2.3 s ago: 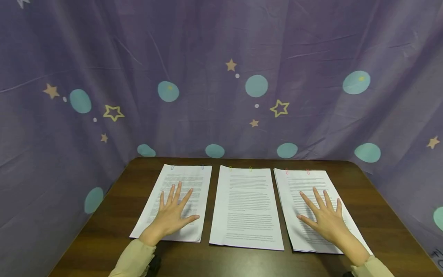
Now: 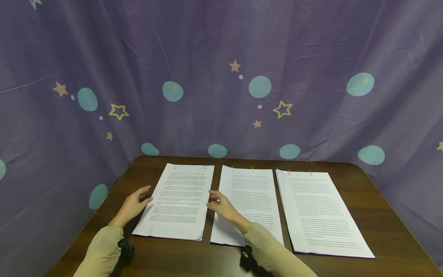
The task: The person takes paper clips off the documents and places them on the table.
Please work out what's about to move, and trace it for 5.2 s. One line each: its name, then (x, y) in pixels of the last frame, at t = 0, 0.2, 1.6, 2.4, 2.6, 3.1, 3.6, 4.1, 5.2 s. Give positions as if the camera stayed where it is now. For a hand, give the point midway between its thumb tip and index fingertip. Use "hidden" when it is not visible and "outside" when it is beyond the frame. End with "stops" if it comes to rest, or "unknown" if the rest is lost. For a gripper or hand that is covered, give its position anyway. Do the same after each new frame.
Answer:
stack of printed white pages: (178, 200) (178, 200) (176, 200) (193, 192) (201, 192) (222, 196) (240, 204) (245, 209) (246, 205)
blue paper clip: (205, 167) (205, 167) (202, 168) (219, 146) (226, 144) (244, 144) (262, 151) (265, 156) (268, 153)
blue paper clip: (174, 166) (174, 166) (170, 165) (179, 145) (185, 144) (200, 146) (217, 152) (221, 157) (222, 155)
left hand: (146, 192) (145, 195) (141, 203) (157, 196) (163, 197) (182, 203) (199, 204) (206, 196) (207, 194)
right hand: (204, 197) (202, 199) (202, 200) (221, 187) (229, 187) (252, 191) (270, 199) (273, 204) (273, 147)

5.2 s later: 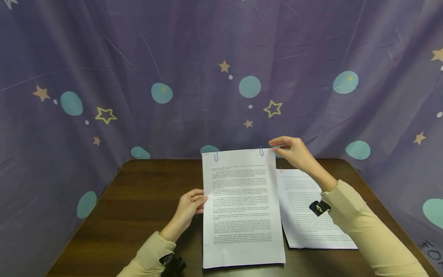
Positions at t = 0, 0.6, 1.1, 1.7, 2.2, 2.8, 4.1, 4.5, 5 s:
blue paper clip: (262, 152) (262, 152) (265, 154) (263, 150) (270, 145) (294, 152) (335, 186) (343, 194) (347, 201)
blue paper clip: (216, 156) (216, 156) (218, 157) (218, 158) (214, 160) (211, 159) (210, 161) stops
right hand: (266, 146) (258, 146) (258, 148) (259, 145) (264, 141) (289, 146) (332, 181) (337, 191) (345, 200)

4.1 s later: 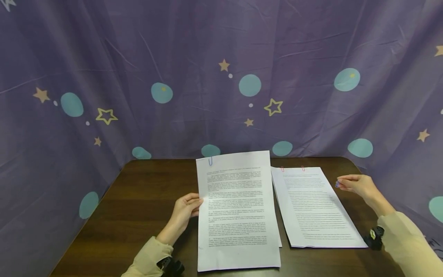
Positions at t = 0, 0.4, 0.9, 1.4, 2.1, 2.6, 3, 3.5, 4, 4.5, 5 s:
stack of printed white pages: (236, 209) (236, 209) (236, 209) (236, 209) (236, 210) (237, 209) (237, 209) (237, 209) (241, 209) (245, 210) (246, 212)
blue paper clip: (337, 185) (345, 192) (349, 199) (349, 200) (348, 199) (344, 200) stops
blue paper clip: (210, 161) (210, 161) (210, 162) (210, 162) (210, 163) (211, 162) (211, 162) (212, 162) (216, 162) (219, 162) (222, 163)
right hand: (334, 180) (339, 190) (347, 198) (345, 200) (346, 199) (328, 183) (313, 172) (286, 161) (258, 156) (233, 156) (222, 156)

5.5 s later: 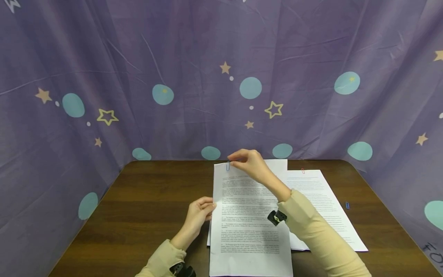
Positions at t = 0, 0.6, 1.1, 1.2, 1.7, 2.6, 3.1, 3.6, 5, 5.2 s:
stack of printed white pages: (251, 216) (252, 217) (253, 216) (253, 216) (252, 215) (247, 214) (245, 213) (242, 211) stops
blue paper clip: (228, 166) (230, 167) (231, 165) (232, 164) (235, 158) (251, 161) (271, 165) (298, 171) (349, 205) (350, 208)
left hand: (211, 203) (212, 204) (213, 203) (213, 203) (213, 203) (208, 203) (205, 203) (204, 203) stops
right hand: (224, 161) (225, 163) (226, 160) (227, 159) (230, 154) (248, 156) (268, 160) (294, 167) (344, 201) (347, 206)

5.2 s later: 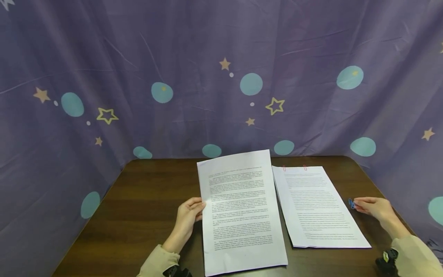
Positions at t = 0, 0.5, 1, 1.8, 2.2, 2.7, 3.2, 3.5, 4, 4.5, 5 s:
stack of printed white pages: (239, 209) (240, 209) (240, 209) (240, 210) (240, 209) (240, 210) (225, 209) (212, 208) (193, 208) (179, 208) (176, 208)
left hand: (201, 202) (201, 203) (201, 203) (201, 203) (201, 203) (200, 204) (185, 203) (172, 202) (154, 199) (142, 198) (140, 198)
right hand: (351, 203) (350, 209) (350, 210) (311, 190) (280, 193) (268, 198) (253, 196) (240, 195) (221, 197) (207, 202) (202, 202)

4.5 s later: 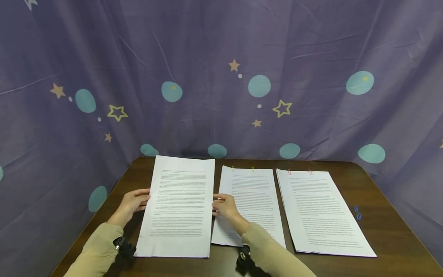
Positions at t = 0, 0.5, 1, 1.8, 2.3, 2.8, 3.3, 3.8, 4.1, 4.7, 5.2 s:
left hand: (146, 193) (143, 194) (145, 193) (146, 189) (158, 183) (178, 183) (199, 189) (210, 194) (213, 195) stops
right hand: (208, 200) (203, 200) (202, 201) (202, 199) (212, 193) (235, 188) (252, 190) (263, 195) (266, 197) (267, 201) (271, 202)

